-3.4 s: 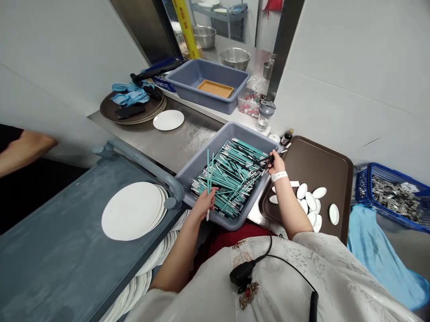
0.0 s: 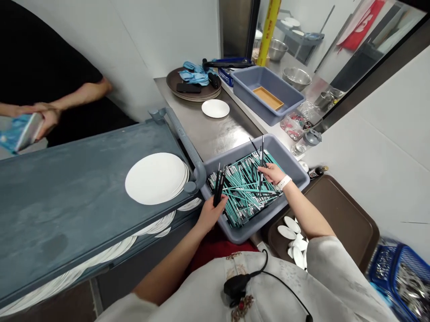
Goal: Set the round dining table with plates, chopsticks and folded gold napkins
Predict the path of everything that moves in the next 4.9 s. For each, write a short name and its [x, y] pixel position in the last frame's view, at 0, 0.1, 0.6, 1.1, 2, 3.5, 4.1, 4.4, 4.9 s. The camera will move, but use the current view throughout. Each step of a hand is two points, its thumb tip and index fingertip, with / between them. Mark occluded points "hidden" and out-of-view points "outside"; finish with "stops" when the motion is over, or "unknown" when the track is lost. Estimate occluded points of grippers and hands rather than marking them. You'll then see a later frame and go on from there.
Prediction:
bundle of black chopsticks: hidden [227, 181] [239, 194] [235, 201] [224, 219] [183, 207] [182, 208] [181, 212] [183, 218]
right hand: [256, 167]/[259, 172] [248, 175]/[250, 180] [241, 195]/[242, 203] [249, 203]/[250, 211] [227, 238]/[230, 241] unknown

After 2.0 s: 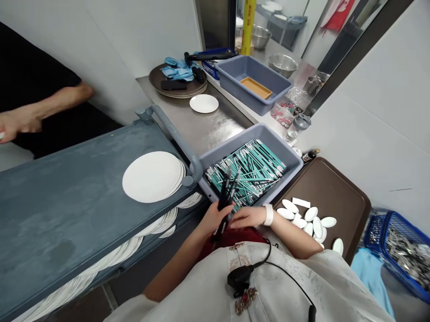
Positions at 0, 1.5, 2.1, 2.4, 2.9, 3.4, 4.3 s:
bundle of black chopsticks: [223, 204] [183, 197] [181, 198] [182, 202] [184, 207] [189, 206] [197, 168]
left hand: [234, 205]/[230, 207] [195, 195]/[192, 204] [191, 192]/[189, 200] [191, 196]/[189, 204] [194, 203]/[191, 210] [199, 200]/[196, 208] [212, 174]/[211, 171]

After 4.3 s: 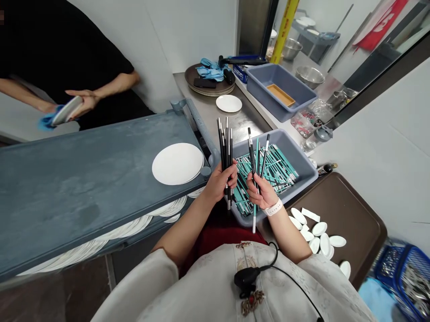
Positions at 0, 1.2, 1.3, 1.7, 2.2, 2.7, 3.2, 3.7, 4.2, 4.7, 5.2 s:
bundle of black chopsticks: [226, 159] [229, 151] [224, 148] [238, 171] [241, 166] [245, 162] [239, 162] [234, 168] [254, 216] [221, 198] [203, 200]
handful of black and teal chopsticks: [256, 174] [259, 180] [259, 181] [272, 193] [281, 209] [256, 186] [260, 179] [273, 201] [286, 231] hidden hidden
left hand: [239, 166]/[236, 164] [246, 149]/[244, 151] [239, 145]/[238, 145] [232, 173]/[235, 172] unknown
right hand: [252, 171]/[248, 179] [254, 181]/[245, 185] [253, 186]/[245, 191] [259, 199]/[254, 206] [266, 217]/[260, 219] [250, 190]/[249, 178] [255, 183]/[253, 180] [258, 193]/[256, 192] [254, 214]/[250, 217] [262, 166]/[263, 160] [233, 194]/[229, 183]

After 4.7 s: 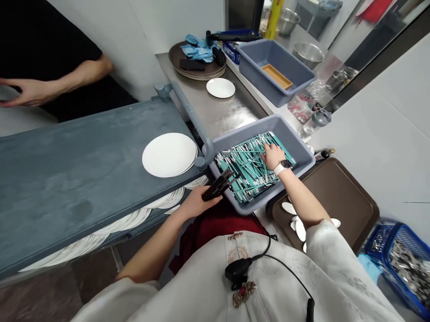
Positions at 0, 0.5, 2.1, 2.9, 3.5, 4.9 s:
bundle of black chopsticks: [216, 188] [197, 191] [208, 177] [217, 159] [243, 159] [270, 187]
handful of black chopsticks: hidden hidden hidden [258, 157] [267, 190] [315, 253]
left hand: [222, 197]/[211, 202] [208, 203]/[202, 209] [218, 181]/[217, 188] [234, 161]/[226, 165] [248, 170]/[247, 161] [264, 191]/[258, 184]
right hand: [257, 154]/[259, 147] [230, 184]/[225, 172] [227, 186]/[229, 182] [251, 157]/[250, 157] [258, 183]/[252, 183] [302, 257]/[301, 246]

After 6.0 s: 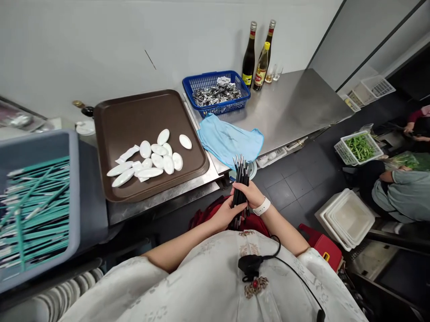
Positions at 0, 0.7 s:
bundle of black chopsticks: [240, 190] [251, 131]
left hand: [250, 204]/[244, 204] [252, 115]/[251, 111]
right hand: [230, 183]/[233, 190] [245, 124]/[243, 129]

